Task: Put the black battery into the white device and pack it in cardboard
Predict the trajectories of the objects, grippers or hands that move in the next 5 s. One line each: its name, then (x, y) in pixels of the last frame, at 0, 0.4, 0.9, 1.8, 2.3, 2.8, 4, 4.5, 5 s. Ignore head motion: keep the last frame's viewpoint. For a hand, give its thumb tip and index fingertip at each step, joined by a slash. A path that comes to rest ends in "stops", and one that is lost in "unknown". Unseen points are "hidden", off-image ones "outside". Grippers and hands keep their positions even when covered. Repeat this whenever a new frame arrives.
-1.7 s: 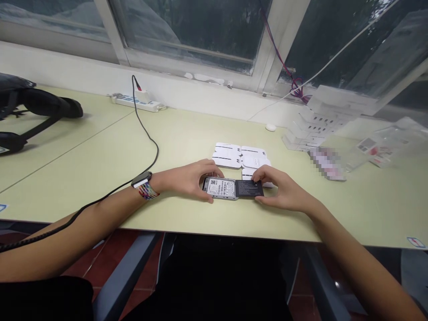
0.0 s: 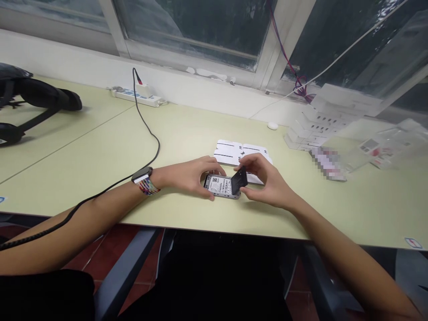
black battery: (239, 181) (228, 180) (222, 183) (220, 182) (225, 184) (227, 186) (224, 186) (225, 186) hidden
white back cover with sticker: (257, 155) (257, 155) (257, 155) (257, 155) (257, 155) (257, 155) (257, 155) (258, 159) (226, 181)
left hand: (214, 200)/(225, 179) (215, 200)/(227, 178) (217, 199)/(227, 171) (216, 197)/(233, 173) (217, 196)/(226, 175) (219, 200)/(232, 172) (218, 201)/(231, 166) (218, 199)/(231, 166) (217, 197)/(229, 163)
right hand: (242, 190)/(241, 166) (224, 189)/(223, 166) (227, 192)/(225, 189) (214, 186)/(205, 174) (216, 187)/(211, 183) (218, 191)/(213, 187) (238, 184)/(224, 175) (259, 167)/(253, 168) (228, 169)/(227, 171)

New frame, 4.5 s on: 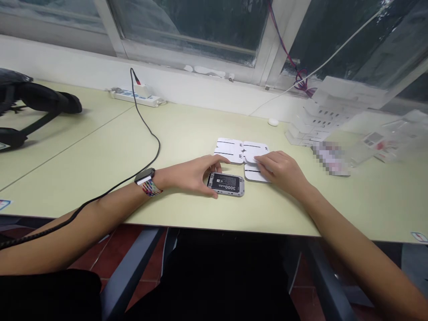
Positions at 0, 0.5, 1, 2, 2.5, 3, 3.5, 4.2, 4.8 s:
white pocket device: (226, 185) (226, 186) (226, 184) (226, 184) (226, 181) (229, 179) (230, 179) (222, 185) (233, 132)
white back cover with sticker: (258, 156) (226, 179) (226, 182) (227, 182) (226, 180) (230, 183) (231, 183) hidden hidden
left hand: (219, 197)/(231, 164) (218, 195)/(229, 161) (219, 194)/(221, 174) (217, 185)/(221, 178) (216, 188)/(227, 171) (220, 187)/(223, 178) (222, 183)/(227, 182) (217, 162)/(225, 158) (218, 163)/(225, 151)
right hand: (260, 164)/(253, 165) (228, 167)/(227, 169) (237, 189)/(235, 184) (239, 191)/(229, 182) (240, 190)/(229, 171) (243, 182)/(239, 179) (244, 183)/(241, 185) (223, 199)/(214, 186) (233, 135)/(229, 130)

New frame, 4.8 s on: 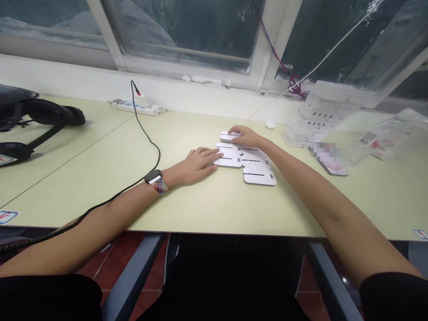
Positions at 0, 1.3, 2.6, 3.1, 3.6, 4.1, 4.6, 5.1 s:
white pocket device: (232, 137) (228, 145) stops
white pocket device: (227, 160) (227, 172) (226, 179) (219, 185) stops
white pocket device: (228, 148) (228, 157) stops
left hand: (218, 168)/(225, 156) (217, 178)/(223, 168) (216, 187)/(222, 180) (214, 172)/(217, 178) (221, 200)/(234, 170) (220, 198)/(235, 169) (215, 197)/(236, 170) (216, 197)/(235, 171)
right hand: (232, 140)/(228, 136) (235, 149)/(225, 147) (238, 148)/(230, 146) (240, 189)/(230, 181) (233, 197)/(225, 191) (234, 194)/(230, 197) (236, 190)/(225, 193) (230, 189)/(220, 190)

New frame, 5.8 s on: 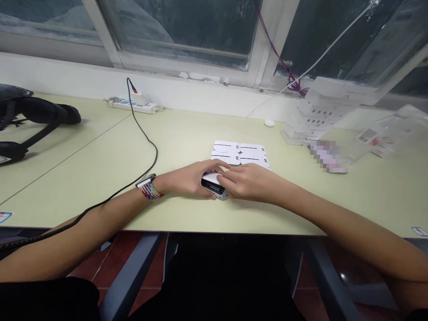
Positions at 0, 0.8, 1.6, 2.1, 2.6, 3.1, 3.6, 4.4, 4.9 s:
black battery: (213, 187) (213, 187) (219, 189) (221, 189) (240, 177) (246, 186) stops
white back cover with sticker: (216, 178) (261, 167) (251, 165) stops
left hand: (217, 196)/(232, 169) (203, 192)/(218, 166) (207, 191)/(218, 160) (208, 192)/(217, 163) (207, 193)/(219, 161) (208, 193)/(217, 164) (208, 195)/(216, 166) stops
right hand: (233, 179)/(228, 183) (273, 166)/(270, 165) (207, 178)/(213, 182) (208, 178)/(214, 179) (231, 188)/(238, 177) (255, 196)/(248, 181) (254, 194)/(246, 177) (255, 194)/(244, 176) (256, 191)/(245, 174)

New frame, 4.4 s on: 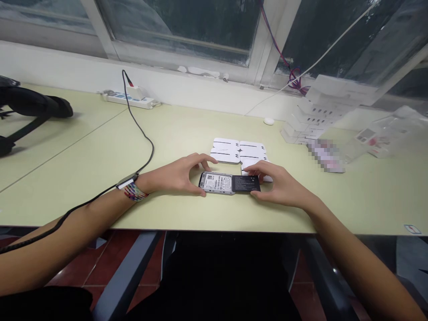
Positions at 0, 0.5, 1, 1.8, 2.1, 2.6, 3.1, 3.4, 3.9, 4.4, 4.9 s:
black battery: (246, 184) (247, 181) (231, 175) (219, 183) (218, 183) (219, 185) hidden hidden hidden hidden hidden
white back cover with sticker: (252, 161) (252, 161) (252, 161) (252, 161) (252, 161) (256, 166) (216, 181) (219, 185) (220, 185) (220, 186) (223, 187)
left hand: (206, 194)/(216, 164) (206, 194)/(216, 164) (207, 194)/(217, 163) (209, 194)/(218, 164) (209, 194)/(216, 163) (207, 197)/(218, 179) (208, 198)/(220, 169) (208, 199)/(221, 176) (207, 200)/(220, 176) (207, 193)/(218, 179) (208, 193)/(215, 179)
right hand: (254, 192)/(244, 174) (255, 190)/(245, 172) (234, 184)/(229, 153) (219, 188)/(212, 183) (227, 185)/(216, 182) (267, 175)/(260, 174) (224, 172)/(223, 179) (228, 175)/(227, 180) (231, 197)/(224, 184) (230, 197)/(224, 185) (229, 196)/(228, 185)

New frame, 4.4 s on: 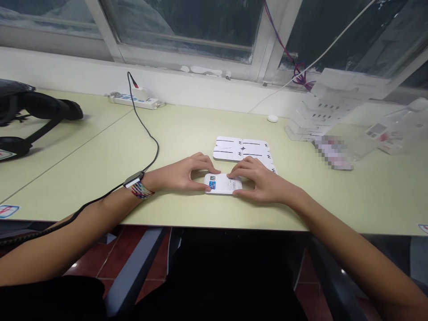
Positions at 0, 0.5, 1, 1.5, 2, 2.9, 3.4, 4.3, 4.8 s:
white pocket device: (229, 141) (229, 141) (229, 141) (229, 141) (229, 141) (229, 141) (231, 145) (227, 157) (226, 158)
white pocket device: (223, 185) (224, 183) (225, 179) (224, 178) (222, 180) (231, 134) (233, 134) (231, 145) (230, 145)
white pocket device: (227, 153) (227, 153) (227, 153) (227, 153) (227, 153) (228, 155) (228, 156) (222, 172) (223, 172)
white pocket device: (267, 170) (267, 170) (267, 170) (267, 170) (267, 170) (267, 170) (259, 169) (258, 173) (256, 173)
left hand: (211, 191)/(221, 176) (211, 191)/(218, 177) (215, 187)/(214, 184) (217, 183)/(220, 184) (217, 189)/(227, 172) (217, 167)/(223, 155) (235, 143)/(237, 132) (229, 155)/(232, 145) (229, 155)/(234, 146)
right hand: (233, 195)/(227, 183) (232, 194)/(231, 182) (234, 189)/(239, 187) (234, 184)/(235, 189) (233, 189)/(223, 180) (233, 136)/(229, 133) (247, 156)/(248, 145) (244, 158)/(244, 149) (244, 159)/(243, 149)

